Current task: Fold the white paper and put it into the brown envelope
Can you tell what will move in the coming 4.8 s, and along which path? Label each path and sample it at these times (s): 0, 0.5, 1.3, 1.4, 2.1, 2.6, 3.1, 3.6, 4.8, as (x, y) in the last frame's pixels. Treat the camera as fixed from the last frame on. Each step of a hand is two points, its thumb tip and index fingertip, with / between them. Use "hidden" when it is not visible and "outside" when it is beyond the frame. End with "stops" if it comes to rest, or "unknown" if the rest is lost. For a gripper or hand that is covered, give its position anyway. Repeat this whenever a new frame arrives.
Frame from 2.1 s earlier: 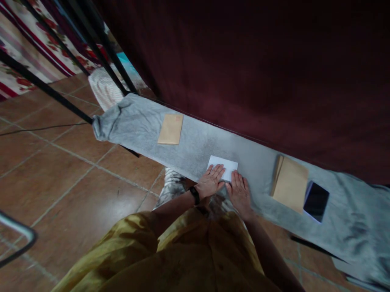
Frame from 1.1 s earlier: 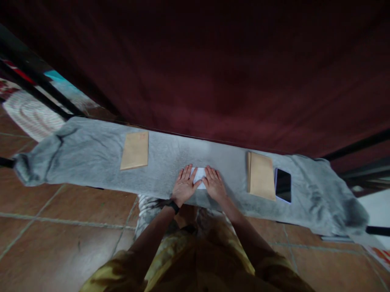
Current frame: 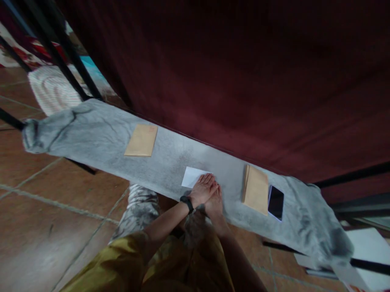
left hand: (215, 187)/(214, 179) (200, 195)/(200, 182) (205, 196)/(206, 185) (209, 194)/(210, 184) (208, 195)/(211, 185) (186, 189)/(194, 187) (195, 177)/(196, 177) (187, 182)/(191, 171) (200, 182)/(199, 170)
right hand: (204, 193)/(205, 181) (205, 192)/(208, 181) (204, 205)/(205, 194) (204, 206)/(204, 195) (203, 203)/(205, 194) (206, 197)/(206, 188) (215, 185)/(212, 185) (215, 180)/(216, 177) (209, 191)/(211, 181)

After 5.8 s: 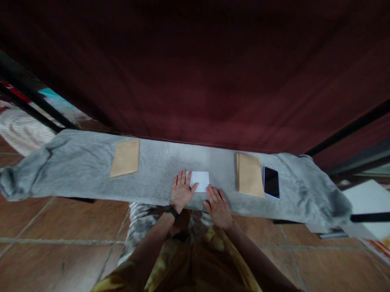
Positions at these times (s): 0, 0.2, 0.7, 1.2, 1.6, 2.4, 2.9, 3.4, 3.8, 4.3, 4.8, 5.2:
brown envelope: (126, 158) (126, 158) (126, 158) (126, 158) (126, 158) (126, 158) (126, 158) (126, 158) (126, 158) (126, 158) (124, 160) (153, 177)
left hand: (196, 185)/(190, 173) (202, 184)/(200, 174) (212, 183)/(211, 172) (201, 184)/(198, 173) (195, 186)/(191, 174) (190, 176)/(189, 178) (190, 184)/(188, 175) (188, 185)/(189, 175) (194, 186)/(193, 176) (177, 187)/(178, 175) (119, 179)/(127, 174) (160, 198)/(164, 197)
right hand: (206, 202)/(206, 189) (206, 203)/(206, 190) (206, 202)/(206, 191) (206, 204)/(206, 191) (206, 205)/(206, 191) (201, 200)/(199, 186) (207, 187)/(203, 184) (199, 188)/(197, 180) (198, 186)/(196, 177) (196, 188)/(197, 177) (196, 188)/(196, 177) (185, 193)/(185, 183)

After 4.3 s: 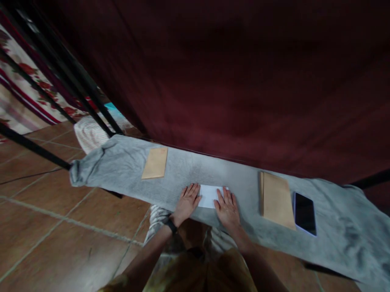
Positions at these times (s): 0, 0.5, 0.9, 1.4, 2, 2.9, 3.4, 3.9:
brown envelope: (155, 163) (154, 164) (176, 184) (193, 201) (203, 205) (201, 206) (205, 207) (198, 202)
left hand: (198, 197)/(200, 186) (150, 181)/(156, 178) (183, 206)/(186, 206) (200, 228)/(203, 201) (203, 222)/(215, 197) (205, 219)/(216, 199) (201, 224)/(209, 197) (192, 214)/(195, 191)
right hand: (216, 202)/(218, 190) (216, 202)/(217, 191) (207, 205)/(207, 195) (211, 214)/(208, 207) (227, 209)/(225, 207) (225, 208)/(222, 208) (228, 206)/(224, 205) unknown

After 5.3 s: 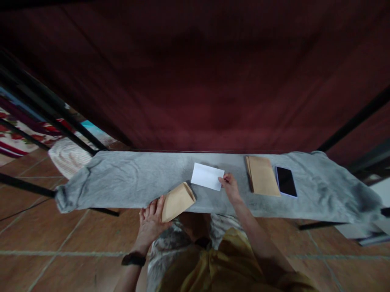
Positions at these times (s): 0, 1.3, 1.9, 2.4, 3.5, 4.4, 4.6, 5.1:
folded white paper: hidden (206, 184) (207, 192) (206, 187) hidden hidden hidden hidden
brown envelope: (172, 204) (174, 205) (174, 204) (189, 200) (193, 190) (203, 181) stops
left hand: (167, 220)/(162, 197) (169, 220)/(164, 196) (169, 219)/(165, 196) (184, 215)/(181, 191) (189, 207)/(181, 187) (199, 192)/(197, 182) (201, 188)/(200, 177) (211, 179)/(210, 170)

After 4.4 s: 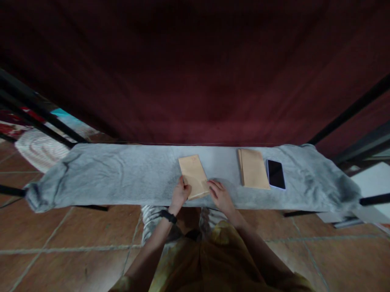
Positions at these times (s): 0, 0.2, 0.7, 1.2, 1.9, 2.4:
left hand: (189, 187)/(187, 177) (192, 183)/(191, 172) (202, 174)/(201, 164) (199, 192)/(203, 186) (200, 182)/(200, 174) (202, 168)/(199, 159)
right hand: (210, 191)/(207, 185) (206, 195)/(200, 189) (205, 196)/(201, 188) (205, 191)/(201, 190) (197, 206)/(197, 194) (198, 204)/(194, 190)

